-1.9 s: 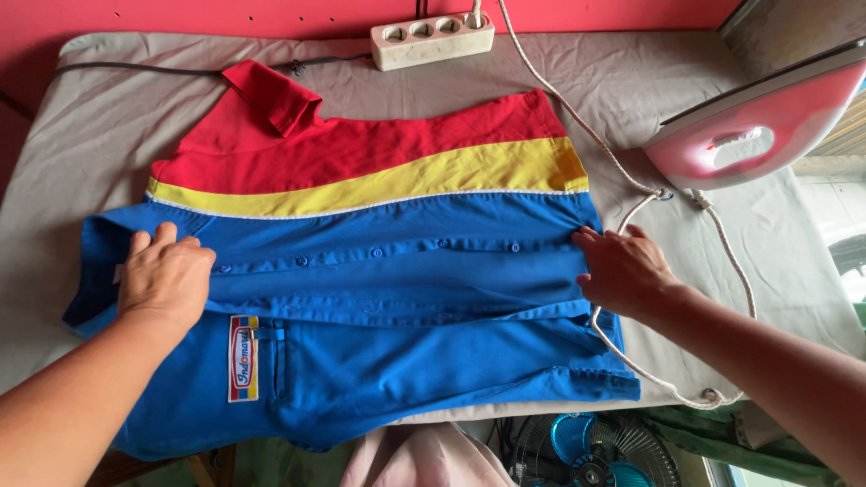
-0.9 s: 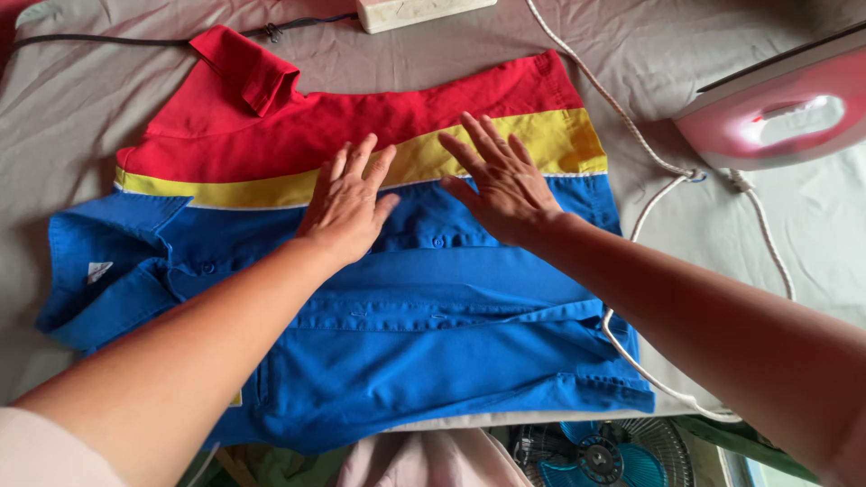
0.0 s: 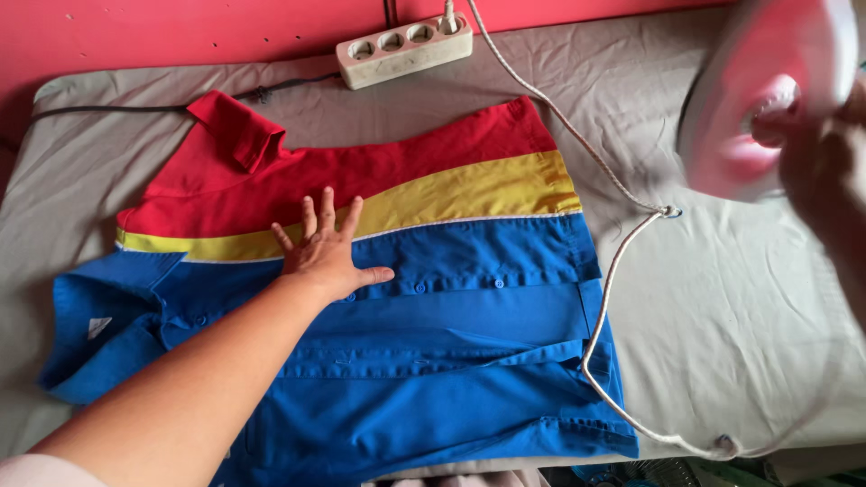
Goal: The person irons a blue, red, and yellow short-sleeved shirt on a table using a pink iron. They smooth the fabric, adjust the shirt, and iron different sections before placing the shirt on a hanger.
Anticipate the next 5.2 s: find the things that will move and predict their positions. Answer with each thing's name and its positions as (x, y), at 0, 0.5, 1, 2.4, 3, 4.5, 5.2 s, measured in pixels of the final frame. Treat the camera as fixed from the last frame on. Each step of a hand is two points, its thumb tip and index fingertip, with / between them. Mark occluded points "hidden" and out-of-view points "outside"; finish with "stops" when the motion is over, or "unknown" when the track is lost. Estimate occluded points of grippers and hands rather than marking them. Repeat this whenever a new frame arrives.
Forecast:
pink iron: (760, 101) (382, 196) (425, 173) (433, 162) (267, 202) (141, 224) (332, 288)
left hand: (390, 279)/(349, 193) (347, 267)/(284, 189) (328, 293)/(261, 204) (329, 292)/(247, 206) (316, 284)/(225, 207) (219, 302)/(138, 217) (314, 290)/(279, 243)
right hand: (732, 134)/(762, 106) (382, 192)/(392, 157) (454, 181)/(461, 146) (457, 181)/(467, 154) (333, 203)/(344, 168) (248, 218)/(271, 178) (379, 264)/(403, 223)

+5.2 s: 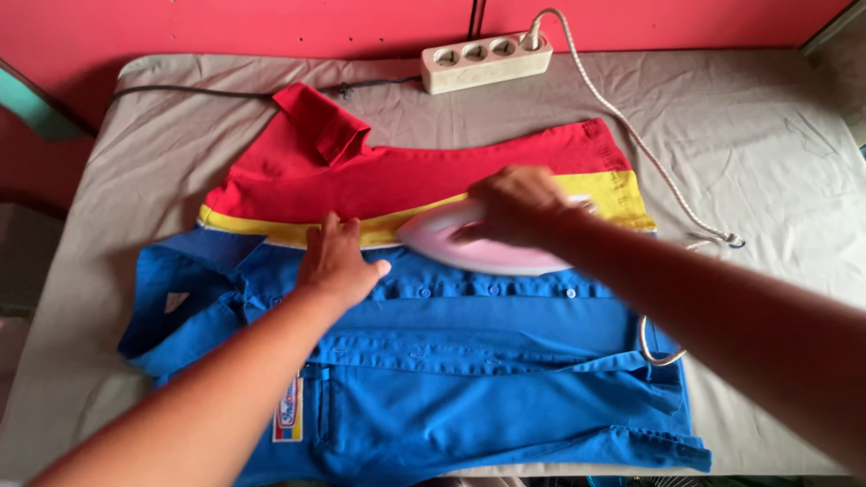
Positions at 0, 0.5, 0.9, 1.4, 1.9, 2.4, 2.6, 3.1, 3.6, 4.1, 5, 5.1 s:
pink iron: (487, 239) (593, 251) (498, 252) (587, 250) (606, 220) (480, 214) (552, 197) (486, 191) (588, 159) (579, 245) (579, 245) (547, 246)
left hand: (383, 268)/(352, 220) (384, 272)/(314, 213) (385, 275)/(298, 233) (386, 266)/(345, 192) (428, 283)/(369, 199) (422, 286)/(352, 205) (423, 287)/(351, 206) (423, 283)/(353, 200) (420, 283)/(352, 198) (422, 281)/(353, 197) (400, 282)/(323, 215) (404, 281)/(321, 216)
right hand: (458, 245)/(480, 209) (567, 259)/(586, 224) (475, 256)/(489, 218) (561, 254)/(578, 220) (589, 222)/(600, 185) (464, 228)/(476, 195) (529, 204)/(539, 172) (464, 201)/(481, 174) (560, 161)/(579, 141) (568, 259)/(583, 229) (586, 250)/(581, 229) (548, 246)/(546, 227)

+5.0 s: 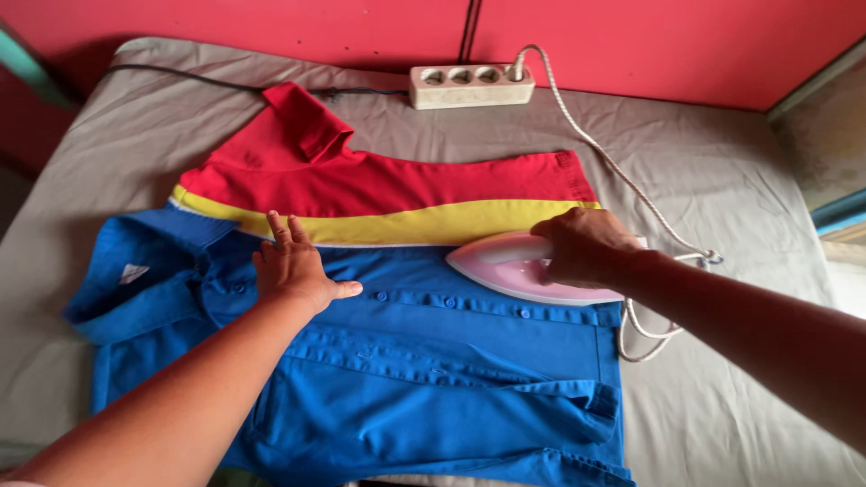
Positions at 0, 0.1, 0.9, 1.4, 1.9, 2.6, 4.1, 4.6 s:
blue, red and yellow shirt: (376, 298) (376, 298) (376, 298) (376, 298) (356, 298) stops
pink iron: (534, 269) (503, 266) (423, 258) (418, 255) (273, 261) (225, 253) (209, 251) (196, 244)
left hand: (358, 289)/(289, 213) (362, 288)/(287, 215) (265, 278)/(228, 217) (206, 285)/(193, 286) (143, 283)/(144, 273) (136, 281)/(149, 240) (141, 290)/(114, 206) (145, 290)/(114, 204)
right hand: (540, 275)/(538, 254) (503, 267)/(505, 249) (410, 267)/(430, 235) (404, 262)/(416, 230) (267, 266)/(269, 235) (212, 260)/(218, 229) (188, 250)/(203, 222) (167, 239)/(188, 216)

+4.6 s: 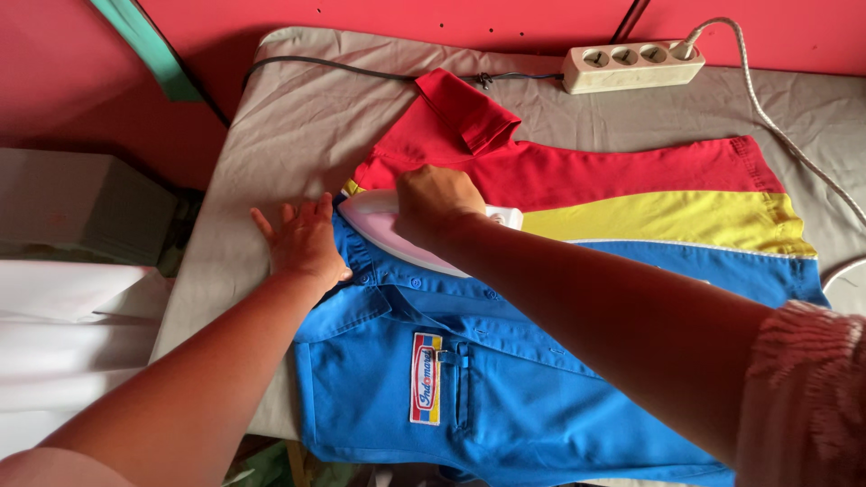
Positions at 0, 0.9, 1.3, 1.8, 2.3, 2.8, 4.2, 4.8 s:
pink iron: (419, 231) (435, 246) (417, 228) (548, 254) (552, 255) (779, 271) (677, 268) (481, 243)
left hand: (347, 276)/(321, 193) (336, 268)/(323, 216) (348, 273)/(325, 207) (340, 276)/(327, 220) (406, 267)/(391, 226) (426, 261)/(427, 218) (513, 297)/(478, 273) (426, 294)/(396, 279)
right hand: (397, 226)/(411, 204) (423, 246)/(428, 219) (393, 218)/(400, 200) (540, 265)/(547, 243) (553, 263)/(552, 236) (775, 281)/(775, 249) (649, 268)/(662, 242) (450, 251)/(474, 221)

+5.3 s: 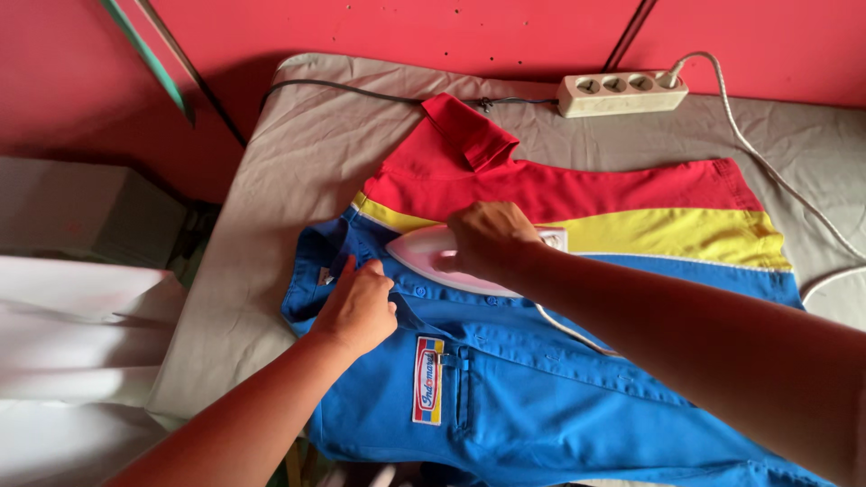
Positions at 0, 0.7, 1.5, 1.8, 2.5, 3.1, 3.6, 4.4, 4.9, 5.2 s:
pink iron: (465, 260) (442, 250) (442, 245) (453, 258) (456, 261) (500, 253) (619, 271) (717, 280) (717, 280) (697, 278)
white iron cord: (855, 254) (855, 254) (855, 254) (855, 254) (855, 254) (855, 254) (855, 254) (849, 226) outside outside
white power strip: (622, 93) (622, 93) (622, 93) (622, 93) (622, 93) (622, 93) (622, 93) (622, 93) (655, 114) (688, 111)
left hand: (393, 303)/(387, 294) (386, 297)/(383, 294) (385, 295)/(385, 287) (377, 300)/(378, 294) (370, 301)/(371, 293) (387, 296)/(386, 286) (456, 275)/(440, 251) (501, 289)/(449, 249) (496, 285)/(441, 236) (498, 286)/(445, 244)
right hand: (437, 264)/(462, 238) (410, 256)/(440, 230) (400, 247)/(427, 223) (416, 261)/(441, 232) (421, 270)/(445, 241) (478, 270)/(500, 240) (604, 287)/(624, 258) (854, 260)/(833, 248) outside (695, 285)/(725, 261)

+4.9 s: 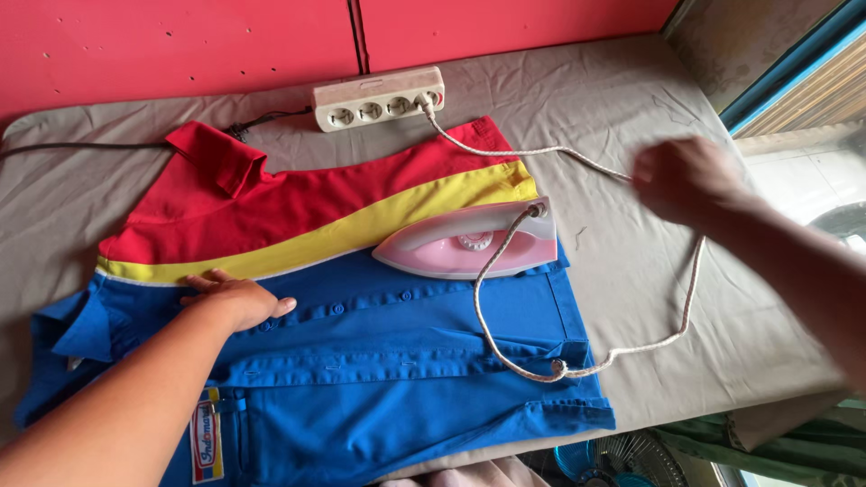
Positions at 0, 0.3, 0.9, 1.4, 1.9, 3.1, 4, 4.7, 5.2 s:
blue, red and yellow shirt: (332, 308) (332, 308) (332, 308) (332, 308) (332, 308) (337, 291) (321, 309) stops
pink iron: (471, 241) (456, 244) (461, 253) (531, 229) (432, 245) (432, 237) (428, 198) (406, 193) (422, 192)
white iron cord: (636, 181) (701, 191) stops
left hand: (290, 302)/(221, 269) (288, 304)/(226, 276) (287, 300)/(225, 274) (293, 302)/(219, 266) (290, 308)/(226, 278) (332, 179)/(335, 182) (330, 255)/(276, 206) (324, 251)/(275, 193) (320, 260)/(275, 197)
right hand: (640, 182)/(644, 185) (404, 263)/(440, 229) (410, 264)/(448, 239) (478, 236)/(511, 210) (383, 255)/(408, 226) (404, 236)/(422, 209) (388, 194)/(403, 169) (367, 195)/(383, 168) (384, 199)/(395, 168)

